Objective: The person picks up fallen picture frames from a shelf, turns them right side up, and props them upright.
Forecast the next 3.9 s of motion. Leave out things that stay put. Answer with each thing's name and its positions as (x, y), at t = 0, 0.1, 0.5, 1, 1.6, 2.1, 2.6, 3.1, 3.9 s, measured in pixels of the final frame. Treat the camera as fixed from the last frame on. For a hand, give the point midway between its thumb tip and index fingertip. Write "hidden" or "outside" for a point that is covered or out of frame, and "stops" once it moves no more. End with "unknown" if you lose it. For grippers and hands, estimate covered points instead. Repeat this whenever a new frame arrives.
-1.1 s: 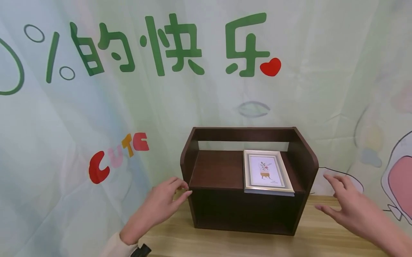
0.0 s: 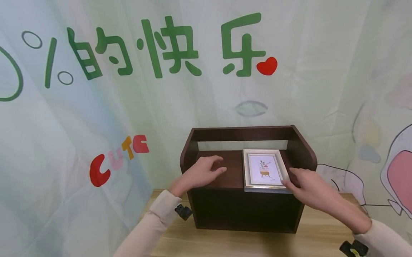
silver picture frame with plant print: (265, 170) (265, 170) (265, 170) (265, 170) (265, 169) (265, 168) (262, 163) (260, 155) (261, 150)
left hand: (217, 164) (220, 162) (229, 158) (231, 161) (236, 162) (239, 158) (234, 154) (233, 140) (232, 137)
right hand: (276, 176) (275, 176) (273, 179) (275, 179) (276, 179) (277, 178) (275, 173) (272, 164) (272, 164)

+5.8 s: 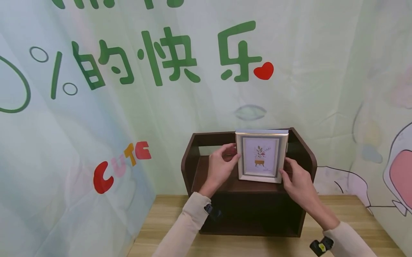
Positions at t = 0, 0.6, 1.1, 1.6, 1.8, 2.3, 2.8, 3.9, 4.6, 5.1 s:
left hand: (231, 149) (232, 145) (234, 141) (237, 137) (238, 136) (241, 135) (242, 136) (250, 138) stops
right hand: (272, 164) (269, 170) (263, 173) (254, 173) (251, 172) (246, 173) (244, 174) (245, 174) (253, 162) (250, 161)

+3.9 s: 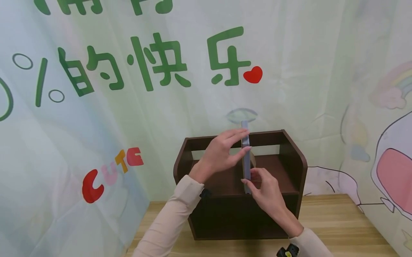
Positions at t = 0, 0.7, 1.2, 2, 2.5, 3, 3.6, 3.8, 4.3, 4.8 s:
silver picture frame with plant print: (247, 157) (246, 157) (246, 158) (259, 159) (263, 159) stops
left hand: (241, 141) (240, 143) (240, 144) (263, 146) (271, 149) (271, 148) (256, 140) (248, 140) (242, 148) (244, 149)
right hand: (237, 177) (245, 164) (242, 164) (258, 166) (264, 168) (264, 169) (265, 170) (269, 163) (272, 148) (267, 148)

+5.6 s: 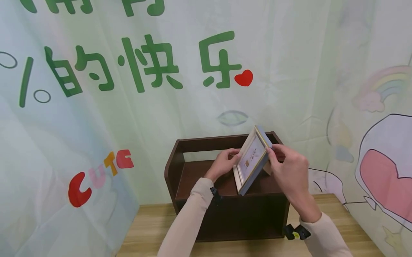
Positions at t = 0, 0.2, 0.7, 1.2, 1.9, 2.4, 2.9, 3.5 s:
left hand: (233, 152) (232, 153) (226, 157) (223, 159) (222, 166) (223, 170) stops
right hand: (260, 148) (262, 147) (267, 142) (266, 138) (264, 133) (261, 131) stops

